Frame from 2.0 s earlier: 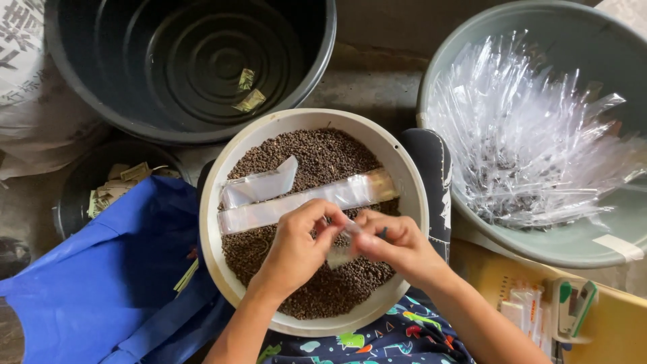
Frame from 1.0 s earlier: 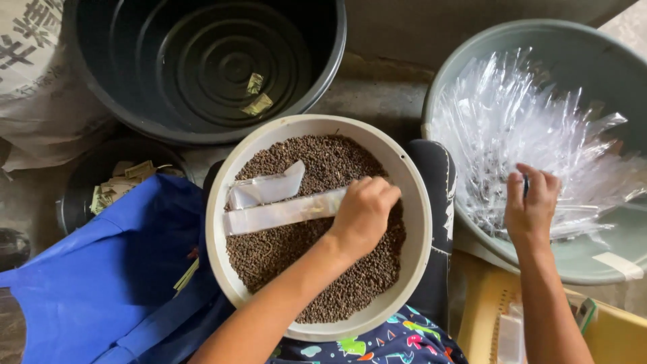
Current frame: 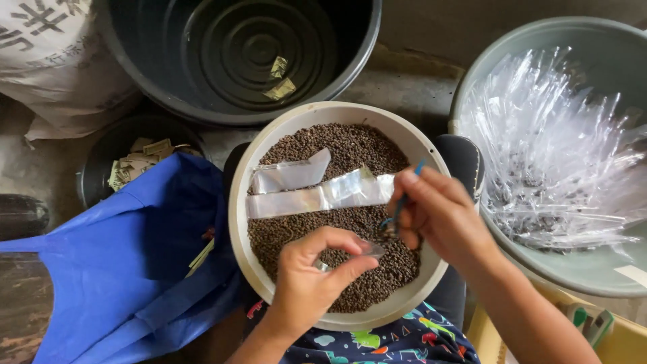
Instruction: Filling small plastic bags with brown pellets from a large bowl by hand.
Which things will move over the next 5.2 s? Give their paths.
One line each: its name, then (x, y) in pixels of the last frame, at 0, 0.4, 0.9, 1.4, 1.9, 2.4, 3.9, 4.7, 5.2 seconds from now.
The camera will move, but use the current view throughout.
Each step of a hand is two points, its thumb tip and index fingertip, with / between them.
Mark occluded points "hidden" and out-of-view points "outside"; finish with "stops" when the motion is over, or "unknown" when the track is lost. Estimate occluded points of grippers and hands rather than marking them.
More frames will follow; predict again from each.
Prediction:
small blue plastic scoop: (400, 205) (453, 190) (530, 167) (403, 224) (422, 207) (410, 251) (368, 211) (415, 219) (375, 196)
small clear plastic bag: (349, 257) (351, 220) (438, 192) (400, 196) (392, 213) (356, 191) hidden hidden hidden
small clear plastic bag: hidden hidden hidden hidden hidden hidden (330, 254) (356, 217) (390, 264)
left hand: (374, 268)/(360, 258) (392, 212)/(376, 185) (394, 220)/(398, 236) (384, 228)/(402, 225) (386, 229)/(379, 215) (323, 144)/(325, 144) (369, 258)/(344, 250) (398, 217)/(390, 183) (400, 310)/(360, 275)
right hand: (408, 176)/(398, 195) (403, 211)/(391, 197) (499, 159)/(500, 165) (402, 198)/(393, 197) (405, 210)/(399, 203) (386, 239)/(382, 242) (368, 198)/(364, 220) (420, 198)/(394, 212) (370, 201)/(368, 203)

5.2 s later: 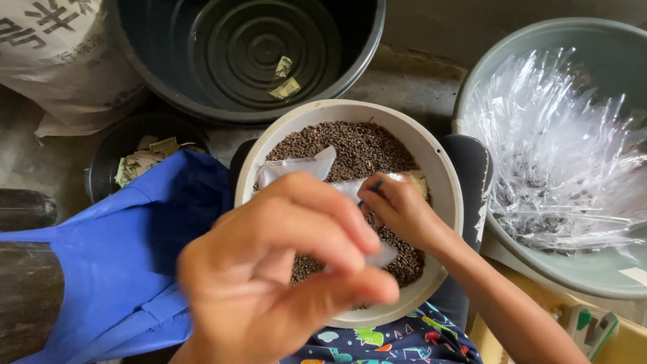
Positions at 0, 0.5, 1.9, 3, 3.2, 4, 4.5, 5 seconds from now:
small blue plastic scoop: (370, 192) (405, 200) (396, 190) (433, 234) (553, 189) (326, 235) (395, 207) (413, 201)
small clear plastic bag: (376, 257) (374, 277) (383, 184) (367, 178) hidden hidden hidden hidden
small clear plastic bag: hidden hidden hidden hidden hidden (402, 234) (368, 251) (343, 232)
left hand: (386, 301)/(347, 268) (381, 263)/(367, 251) (367, 222)/(385, 216) (324, 121)/(326, 127) (405, 153)/(411, 149) (406, 256)/(390, 241) (376, 270)/(366, 257) (364, 203)/(340, 187)
right hand: (365, 198)/(363, 200) (413, 173)/(400, 193) (385, 195)/(383, 201) (415, 226)/(411, 227) (532, 179)/(534, 177) (365, 226)/(354, 218) (401, 177)/(391, 200) (408, 188)/(397, 191)

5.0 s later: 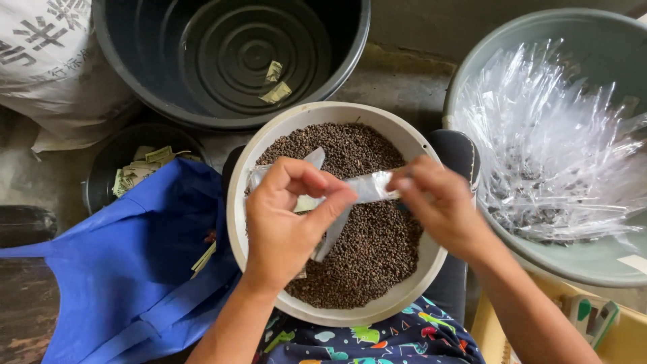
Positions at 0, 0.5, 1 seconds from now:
small clear plastic bag: (332, 231) (368, 237) (359, 194)
left hand: (352, 201)/(328, 185) (376, 251)/(367, 238) (376, 205)/(352, 176)
right hand: (399, 186)/(388, 189) (402, 179)/(393, 196) (350, 236)/(344, 218)

